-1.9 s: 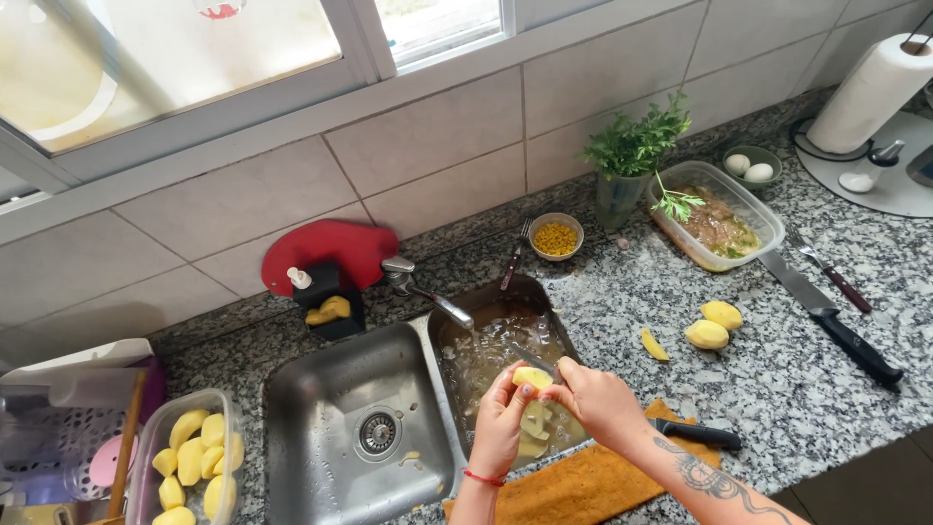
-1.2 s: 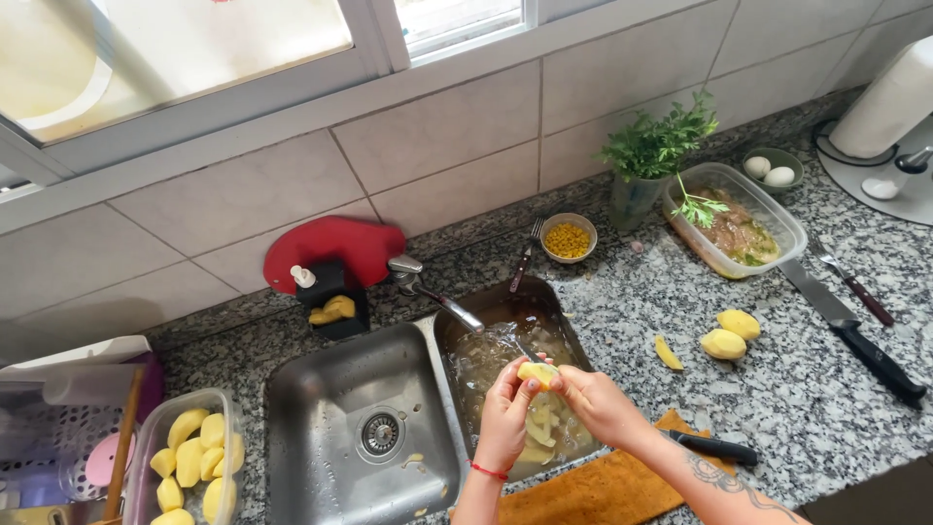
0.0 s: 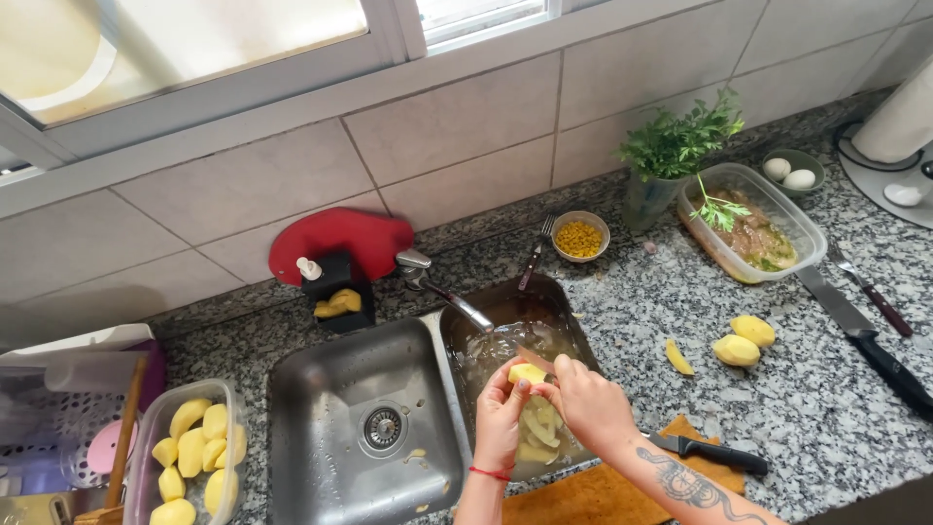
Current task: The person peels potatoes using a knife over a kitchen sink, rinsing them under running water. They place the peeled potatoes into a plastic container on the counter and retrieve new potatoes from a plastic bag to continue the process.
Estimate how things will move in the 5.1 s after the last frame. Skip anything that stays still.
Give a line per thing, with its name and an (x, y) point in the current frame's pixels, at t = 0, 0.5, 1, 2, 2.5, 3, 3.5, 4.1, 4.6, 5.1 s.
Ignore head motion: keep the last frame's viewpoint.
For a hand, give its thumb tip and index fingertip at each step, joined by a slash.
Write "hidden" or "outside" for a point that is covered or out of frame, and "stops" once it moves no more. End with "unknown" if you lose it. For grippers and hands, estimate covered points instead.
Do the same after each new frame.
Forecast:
small paring knife: (536, 360) (534, 359) (529, 360) (553, 363) (572, 364) (628, 361) (653, 339) (565, 349) (556, 357) (564, 400)
small peeled potato chunk: (526, 375) (532, 375) (533, 380) (474, 333) (431, 374) hidden hidden hidden hidden hidden
thin potato slice: (678, 357) (678, 357) (678, 357) (678, 357) (678, 357) (678, 357) (649, 361) (563, 383) (560, 383) (491, 337)
left hand: (526, 381)/(524, 361) (529, 378)/(531, 360) (532, 382)/(532, 364) (460, 325)/(475, 324) (446, 374)/(432, 363) (330, 394)/(324, 378) (571, 359)/(575, 355) (558, 387)/(559, 359) (560, 391)/(554, 377) (489, 337)/(494, 339)
right hand: (534, 389)/(563, 383) (544, 384)/(563, 400) (547, 381)/(541, 395) (551, 388)/(566, 401) (574, 393)/(584, 396) (633, 391)/(640, 376) (636, 369)/(643, 362) (574, 387)/(567, 349) (564, 388)/(579, 403) (562, 395)/(579, 427)

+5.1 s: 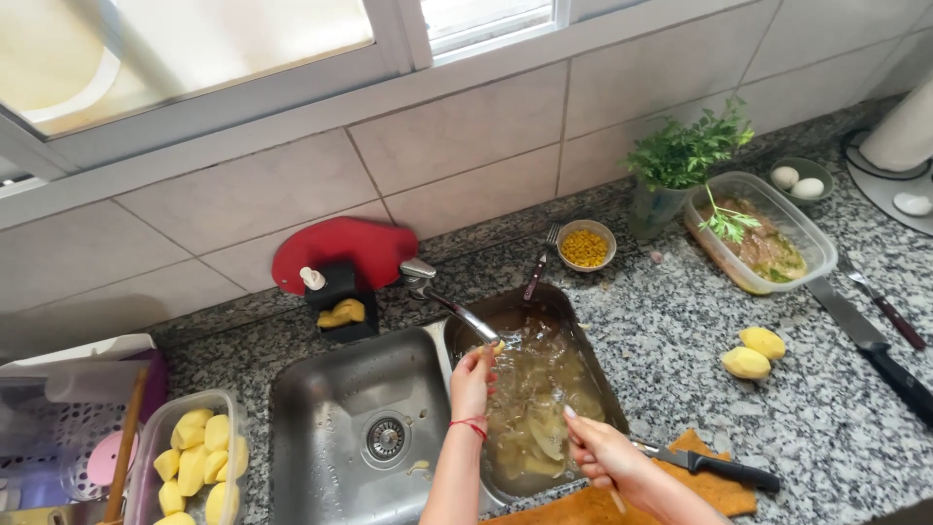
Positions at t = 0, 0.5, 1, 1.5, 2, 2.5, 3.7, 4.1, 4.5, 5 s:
small paring knife: (567, 413) (615, 386) (657, 363) (726, 345) (733, 359) (552, 344) hidden hidden (500, 332) (524, 338)
thin potato slice: (494, 349) (429, 378) hidden hidden hidden hidden hidden hidden hidden hidden
peeled pale yellow potato: (745, 363) (745, 363) (745, 363) (740, 362) (731, 380) (497, 362) (510, 366) (476, 349) (493, 360) (496, 356)
left hand: (492, 347)/(496, 349) (430, 387)/(428, 373) (333, 429)/(321, 410) (565, 386)/(570, 373) (499, 350)/(498, 344) (488, 345)/(498, 342) (501, 356)/(503, 345) (459, 346)/(477, 341) (485, 339)/(496, 338) (484, 341)/(499, 341)
right hand: (566, 408)/(583, 441) (601, 418)/(621, 435) (657, 405)/(672, 394) (733, 378)/(741, 352) (703, 385)/(729, 363) (548, 364)/(558, 374) (513, 340)/(506, 357) (489, 310)/(484, 322) (500, 350)/(502, 360) (511, 358)/(507, 352)

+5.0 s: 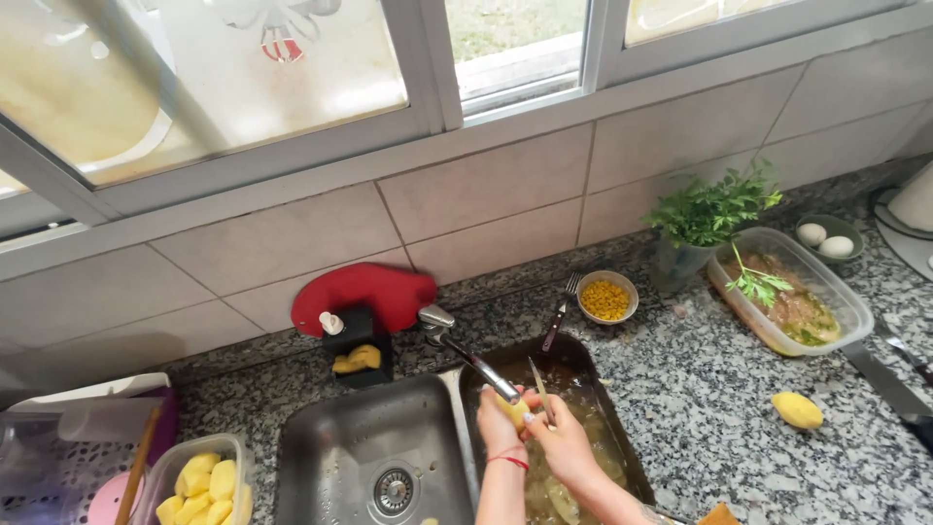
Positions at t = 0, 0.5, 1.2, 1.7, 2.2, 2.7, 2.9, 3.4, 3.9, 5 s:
small paring knife: (542, 394) (538, 397) (560, 405) (561, 454) (552, 469) (593, 482) (584, 495) (506, 423) (620, 450) (542, 410)
peeled pale yellow potato: (513, 411) (519, 403) (512, 422) (562, 478) (564, 462) (509, 420) (516, 411) (331, 461) hidden hidden
peeled yellow oval potato: (797, 410) (797, 410) (797, 410) (797, 410) (797, 410) (797, 410) (797, 410) (797, 410) (797, 410) (512, 424)
left hand: (501, 392)/(516, 393) (509, 387)/(519, 388) (492, 393)/(510, 399) (558, 435)/(569, 447) (553, 434)/(567, 442) (515, 401)/(502, 395) (530, 415)/(508, 394) (349, 457)/(332, 440) (430, 438)/(434, 428) (502, 398)/(511, 404)
right hand: (529, 415)/(524, 407) (531, 423)/(528, 411) (573, 431)/(565, 440) (550, 498)/(591, 483) (565, 492)/(596, 494) (580, 507)/(580, 477) (586, 513)/(597, 465) (522, 438)/(507, 414) (647, 472)/(642, 463) (549, 436)/(556, 439)

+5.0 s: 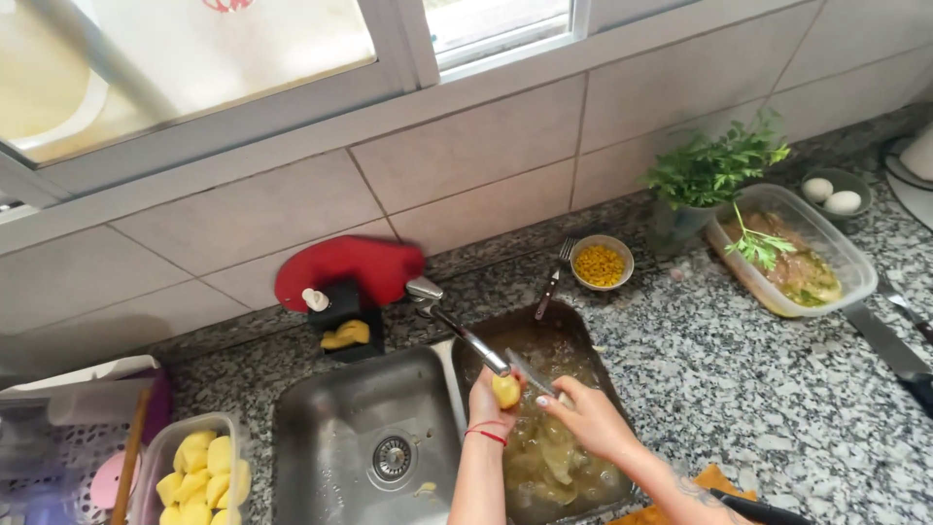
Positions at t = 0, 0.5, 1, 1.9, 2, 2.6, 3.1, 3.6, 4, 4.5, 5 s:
small paring knife: (534, 376) (528, 382) (509, 400) (517, 390) (516, 392) (523, 381) (526, 376) (533, 356) (558, 382) (572, 421) (598, 476)
peeled yellow oval potato: (506, 389) (524, 401) (517, 390) (527, 405) (525, 399) (525, 404) (521, 390) (521, 396) (514, 382) (485, 408) hidden
left hand: (495, 364)/(503, 370) (513, 374)/(532, 381) (508, 374)/(505, 373) (518, 372)/(530, 382) (515, 371)/(525, 381) (515, 376)/(536, 384) (506, 379)/(508, 370) (507, 385)/(519, 375) (531, 378)/(519, 378) (502, 416)/(481, 397) (276, 422)/(246, 402)
right hand: (540, 402)/(548, 404) (520, 422)/(552, 404) (519, 415)/(544, 416) (517, 425)/(548, 411) (520, 420)/(551, 412) (514, 433)/(553, 406) (527, 403)/(538, 406) (535, 385)/(530, 384) (556, 411)/(554, 409) (578, 452)/(578, 430) (603, 488)/(583, 463)

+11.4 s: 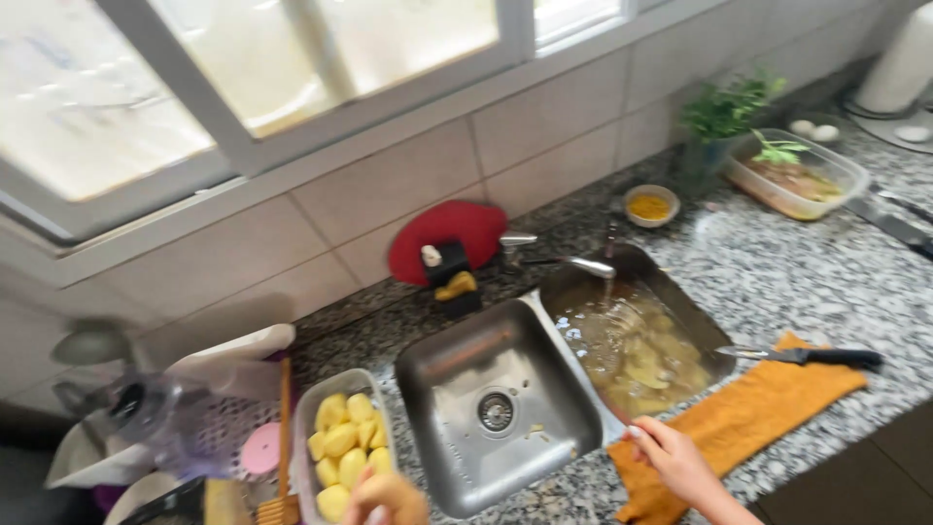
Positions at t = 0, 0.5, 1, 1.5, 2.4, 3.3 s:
small paring knife: (620, 419) (650, 368) (689, 333) (689, 329) (686, 332) (676, 329)
brown unpeeled potato: (404, 505) (659, 402) (725, 347) (725, 340) (725, 354) (707, 328)
left hand: (408, 497)/(403, 459) (634, 370)/(645, 378) (699, 319)/(706, 327) (694, 324)/(699, 308) (704, 336)/(721, 327) (678, 323)/(670, 301)
right hand: (637, 432)/(626, 441) (666, 424)/(693, 393) (712, 382)/(738, 347) (717, 354)/(744, 352) (725, 395)/(734, 348) (697, 374)/(723, 357)

